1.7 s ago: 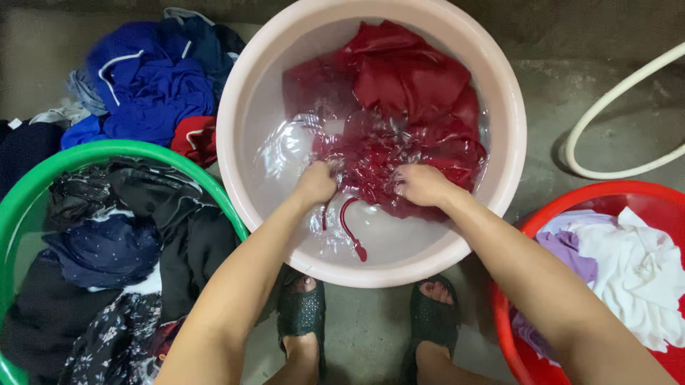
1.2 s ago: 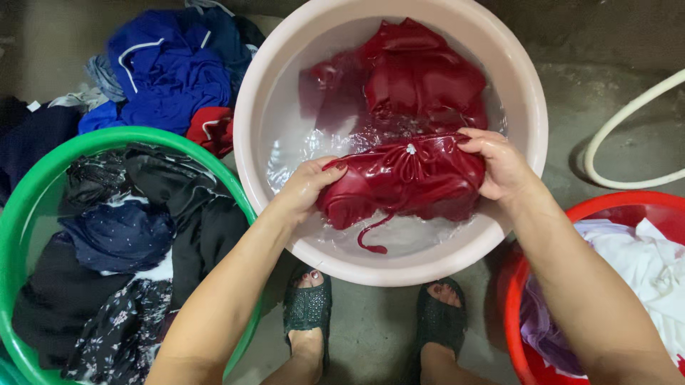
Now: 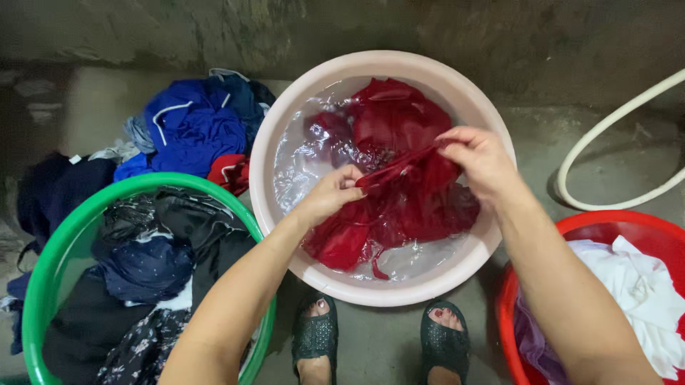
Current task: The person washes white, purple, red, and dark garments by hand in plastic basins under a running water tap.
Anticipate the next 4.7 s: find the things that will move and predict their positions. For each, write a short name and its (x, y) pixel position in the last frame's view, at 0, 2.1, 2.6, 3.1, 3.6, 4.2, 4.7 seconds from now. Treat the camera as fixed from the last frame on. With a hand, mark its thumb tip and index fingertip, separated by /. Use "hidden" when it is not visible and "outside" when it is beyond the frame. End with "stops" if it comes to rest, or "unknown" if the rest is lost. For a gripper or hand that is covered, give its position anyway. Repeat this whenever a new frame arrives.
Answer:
red satin garment: (391, 182) (429, 134) (380, 201) (370, 161) (384, 188) (377, 205) (387, 174)
right hand: (442, 151)/(434, 144) outside (433, 164)/(436, 125) (402, 213)/(386, 201) (390, 214)/(387, 176) (386, 204)/(383, 176) (493, 18)/(454, 19)

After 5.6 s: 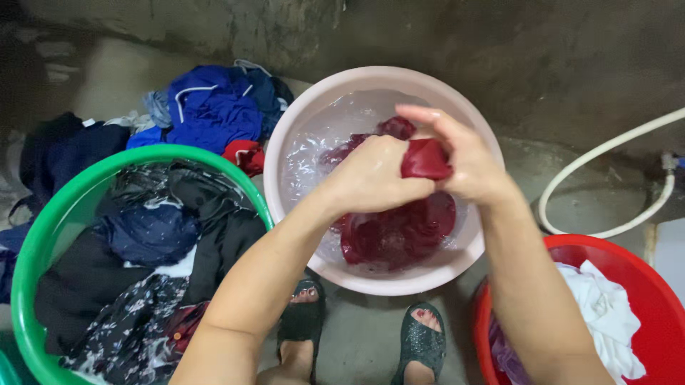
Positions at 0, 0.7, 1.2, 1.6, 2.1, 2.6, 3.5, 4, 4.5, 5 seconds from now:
red satin garment: (401, 203) (391, 190) (401, 190) (391, 194) (382, 206) (417, 175) (413, 149) (386, 137) (411, 193) (408, 182)
left hand: (427, 189)/(419, 173) (353, 245)/(353, 226) (357, 173)/(373, 185) (361, 195)/(348, 175) (337, 236)/(344, 218) (371, 238)/(371, 179) (394, 130)/(388, 116) (350, 149)/(368, 143) (425, 223)/(417, 205) (365, 169)/(374, 163)
right hand: (415, 181)/(404, 113) (402, 229)/(401, 229) (356, 205)/(350, 195) (440, 184)/(449, 165) (414, 222)/(401, 203) (477, 131)/(479, 112) (406, 158)/(397, 142) (423, 144)/(417, 129) (401, 200)/(383, 195) (457, 168)/(434, 156)

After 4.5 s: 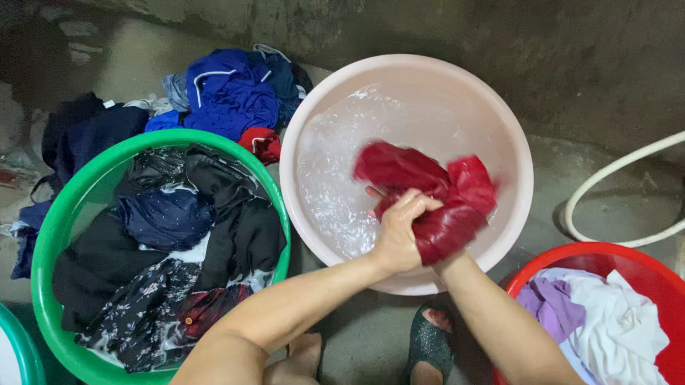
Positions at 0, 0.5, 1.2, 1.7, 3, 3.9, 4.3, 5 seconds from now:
red satin garment: (430, 198) (428, 185) (391, 213) (433, 181) (541, 355) (577, 353) outside hidden
left hand: (443, 227)/(436, 207) (381, 165)/(390, 158) (374, 172)/(398, 179) (344, 138)/(396, 146) (553, 322)/(533, 277) (536, 319)/(540, 291) (374, 204)/(367, 186) (207, 233)/(191, 213)
right hand: (417, 199)/(398, 192) (481, 166)/(456, 153) (417, 174)/(408, 177) (466, 146)/(454, 136) (527, 370)/(517, 369) (514, 342)/(511, 316) (399, 254)/(386, 235) (266, 231)/(253, 215)

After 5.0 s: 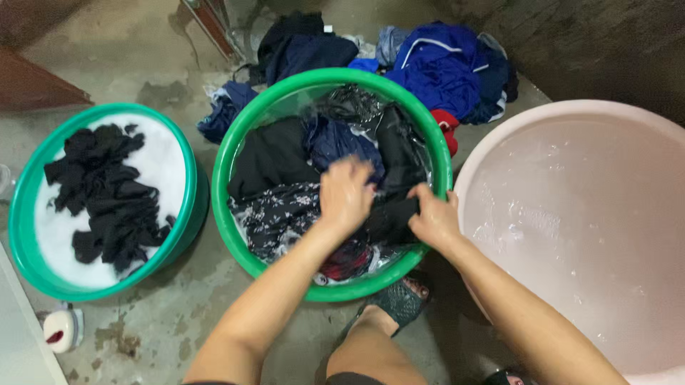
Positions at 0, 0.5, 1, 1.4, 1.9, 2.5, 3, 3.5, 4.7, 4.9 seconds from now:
navy dotted garment: (342, 150) (344, 155) (343, 151) (348, 172) (351, 182) (328, 179) (335, 181) (343, 184) (341, 185) (337, 176)
left hand: (372, 191)/(370, 166) (362, 194)/(362, 191) (314, 145)/(313, 115) (349, 219)/(357, 203) (338, 171)/(333, 160) (332, 220)/(328, 182) (349, 213)/(347, 197) (323, 183)/(343, 170) (338, 192)/(342, 189) (308, 196)/(292, 176)
right hand: (416, 218)/(412, 196) (398, 221)/(380, 193) (377, 200)/(384, 164) (386, 207)/(387, 203) (384, 202)/(392, 172) (363, 214)/(357, 182) (365, 211)/(365, 198) (304, 214)/(299, 204) (348, 156)/(340, 144) (375, 161)/(382, 129)

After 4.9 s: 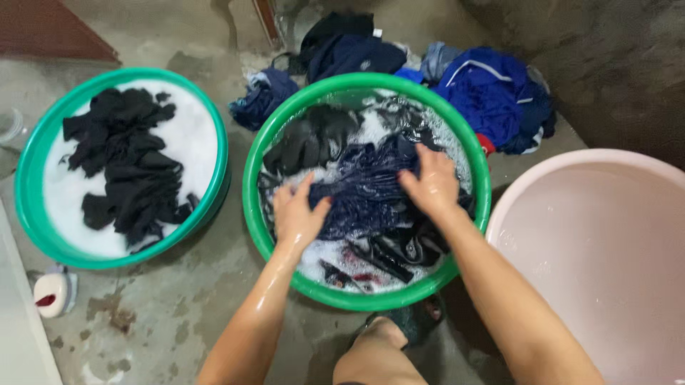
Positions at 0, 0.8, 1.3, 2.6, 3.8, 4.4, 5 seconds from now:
navy dotted garment: (366, 190) (390, 181) (375, 194) (368, 192) (362, 227) (373, 213) (376, 91)
left hand: (331, 205)/(317, 182) (358, 215)/(352, 196) (380, 226)/(377, 213) (366, 190)/(373, 189) (324, 212)/(324, 201) (348, 222)/(346, 211) (413, 199)/(384, 154)
right hand: (403, 180)/(415, 149) (425, 162)/(423, 138) (406, 219)/(400, 208) (360, 193)/(366, 182) (395, 183)/(406, 176) (413, 202)/(402, 188) (401, 54)/(385, 41)

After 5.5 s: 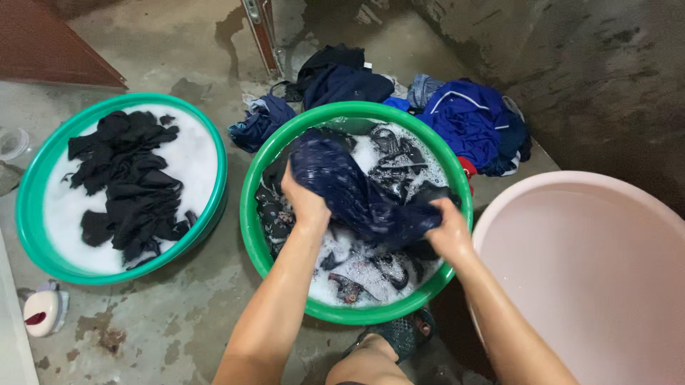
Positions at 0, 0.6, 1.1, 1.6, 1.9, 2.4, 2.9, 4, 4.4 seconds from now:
navy dotted garment: (359, 195) (387, 151) (365, 181) (394, 205) (388, 173) (389, 226) (529, 273) (551, 279) (551, 279)
dark red plaid garment with buttons: (349, 288) (349, 288) (349, 288) (349, 288) (349, 288) (349, 288) (349, 288) (378, 238) (374, 263)
left hand: (313, 161)/(311, 149) (340, 171)/(353, 167) (340, 180)/(344, 172) (363, 200)/(353, 180) (341, 161)/(354, 148) (408, 235)/(414, 233) (476, 264)/(479, 244) (355, 217)/(352, 203) (346, 240)/(351, 226)
right hand: (422, 220)/(429, 194) (417, 144)/(402, 129) (422, 196)/(390, 185) (429, 184)/(409, 180) (414, 151)/(403, 144) (378, 224)/(381, 212) (496, 265)/(511, 239) (394, 233)/(397, 207) (384, 252)/(377, 244)

